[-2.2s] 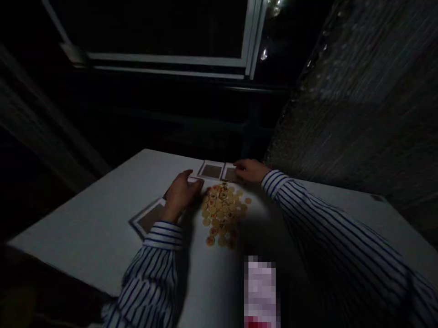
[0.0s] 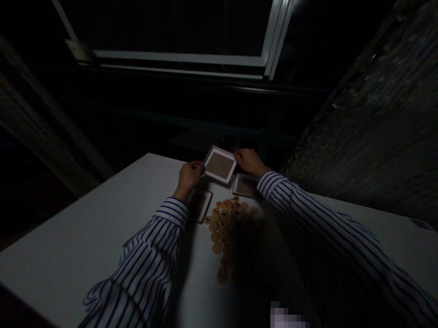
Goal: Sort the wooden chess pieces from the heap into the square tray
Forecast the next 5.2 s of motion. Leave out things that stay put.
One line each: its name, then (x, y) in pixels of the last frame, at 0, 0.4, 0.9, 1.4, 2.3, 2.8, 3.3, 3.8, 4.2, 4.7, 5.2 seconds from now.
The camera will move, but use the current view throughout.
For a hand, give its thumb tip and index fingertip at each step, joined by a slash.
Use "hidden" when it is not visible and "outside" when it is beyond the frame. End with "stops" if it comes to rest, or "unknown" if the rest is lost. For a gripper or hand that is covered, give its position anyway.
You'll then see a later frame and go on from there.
square white tray with brown base: (220, 165) (223, 162) (233, 163) (249, 169) (285, 192) (304, 201) (320, 216) (328, 230) (330, 241) (334, 253) (330, 258)
left hand: (203, 165)/(204, 164) (205, 161)/(206, 158) (212, 160)/(212, 157) (226, 165)/(225, 162) (258, 189)/(255, 183) (275, 198)/(270, 190) (290, 213)/(282, 202) (299, 231)/(289, 216) (300, 244)/(290, 225) (302, 258)/(295, 238) (299, 263)/(298, 246)
right hand: (236, 155)/(234, 158) (244, 152)/(240, 154) (259, 155)/(252, 154) (280, 163)/(275, 157) (315, 213)/(312, 190) (326, 233)/(321, 204) (346, 250)/(339, 216) (365, 266)/(357, 230) (368, 276)/(359, 241) (372, 288)/(362, 253) (370, 294)/(359, 258)

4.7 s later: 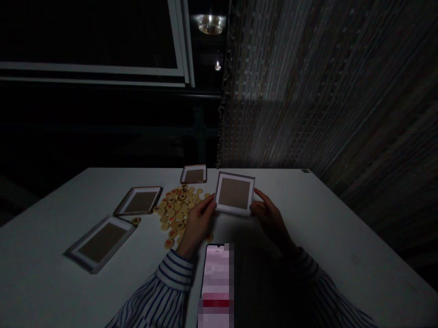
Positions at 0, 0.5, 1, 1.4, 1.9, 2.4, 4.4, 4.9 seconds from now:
square white tray with brown base: (235, 194) (235, 199) (234, 201) (233, 205) (234, 206) (234, 207) (232, 212) (231, 212)
left hand: (216, 204)/(216, 195) (217, 209)/(219, 200) (217, 211)/(219, 203) (217, 214)/(219, 206) (218, 215)/(219, 205) (224, 220)/(223, 208) (221, 225)/(223, 214) (221, 224)/(224, 215)
right hand: (253, 206)/(254, 190) (255, 210)/(254, 194) (252, 211)/(251, 197) (252, 213)/(249, 200) (253, 215)/(250, 201) (251, 223)/(250, 200) (248, 230)/(242, 215) (249, 228)/(244, 215)

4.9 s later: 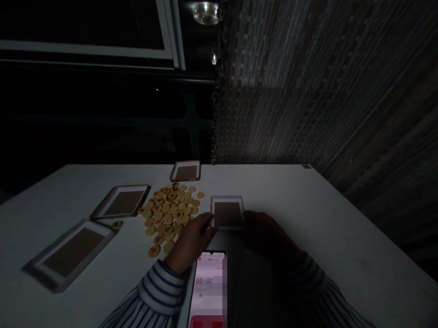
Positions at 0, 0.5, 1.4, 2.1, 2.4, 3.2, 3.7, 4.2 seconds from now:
left hand: (215, 228)/(219, 217) (215, 228)/(218, 216) (207, 217)/(207, 207) (183, 199)/(185, 191) (176, 203)/(179, 197) (167, 206)/(172, 201) (169, 224)/(172, 222) (178, 249)/(179, 237)
right hand: (247, 231)/(241, 216) (248, 231)/(244, 216) (249, 225)/(246, 212) (256, 215)/(252, 205) (253, 207)/(247, 198) (206, 208)/(200, 205) (198, 217)/(192, 213) (193, 231)/(187, 225)

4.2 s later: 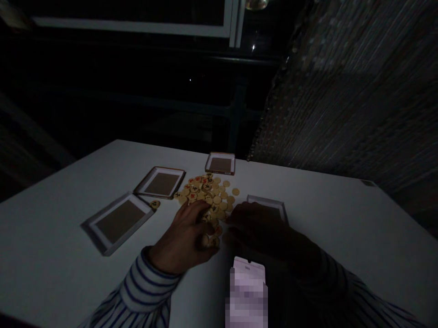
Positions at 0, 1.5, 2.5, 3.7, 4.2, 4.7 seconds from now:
round wooden chess piece with black character: (209, 241) (216, 230) (243, 219) (271, 217) (278, 218) (286, 213)
left hand: (215, 247)/(215, 233) (215, 235)/(217, 224) (242, 225)/(246, 214) (268, 224)/(272, 218) (269, 227)/(276, 220) (265, 239)/(269, 242)
right hand: (234, 232)/(227, 224) (239, 229)/(230, 219) (277, 222)/(268, 216) (290, 227)/(283, 217) (288, 226)/(279, 216) (294, 220)/(289, 213)

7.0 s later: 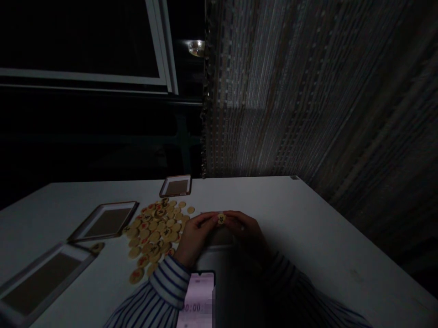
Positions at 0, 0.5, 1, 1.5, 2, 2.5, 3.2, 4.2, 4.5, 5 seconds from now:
round wooden chess piece with black character: (221, 219) (221, 221) (218, 218) (219, 220) (220, 222) (219, 221) (220, 221) (229, 226) hidden hidden
left hand: (218, 218)/(221, 215) (217, 220)/(219, 216) (215, 219)/(216, 214) (216, 220)/(217, 216) (216, 221)/(217, 218) (216, 221)/(217, 217) (217, 221)/(218, 216) (205, 248)/(209, 234) (205, 252)/(209, 238) (204, 249)/(208, 239)
right hand: (227, 222)/(223, 215) (226, 223)/(221, 218) (226, 223)/(222, 216) (224, 224)/(222, 217) (226, 224)/(222, 218) (226, 225)/(222, 218) (224, 228)/(220, 215) (234, 233)/(229, 222) (235, 238)/(229, 231) (236, 242)/(232, 235)

